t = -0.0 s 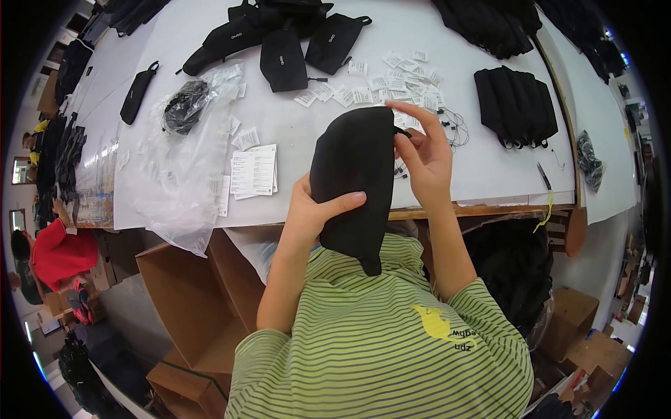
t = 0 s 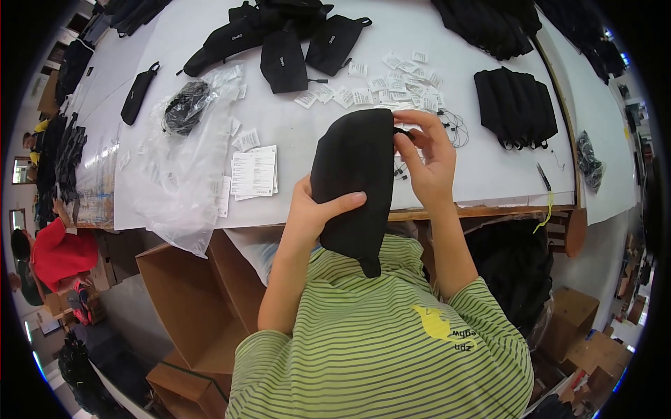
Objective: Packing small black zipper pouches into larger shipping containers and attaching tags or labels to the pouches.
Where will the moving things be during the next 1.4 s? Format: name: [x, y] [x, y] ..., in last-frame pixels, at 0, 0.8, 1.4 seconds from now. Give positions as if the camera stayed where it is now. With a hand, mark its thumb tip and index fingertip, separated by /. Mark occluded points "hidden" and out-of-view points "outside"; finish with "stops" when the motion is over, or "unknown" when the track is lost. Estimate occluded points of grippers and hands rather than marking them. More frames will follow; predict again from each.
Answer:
black zipper pouch: [353, 182] [302, 144] [333, 154]
left hand: [364, 196]/[352, 172] [294, 139]/[301, 132] [287, 153]/[268, 131]
right hand: [399, 132]/[398, 111] [381, 171]/[382, 149] [384, 171]/[384, 150]

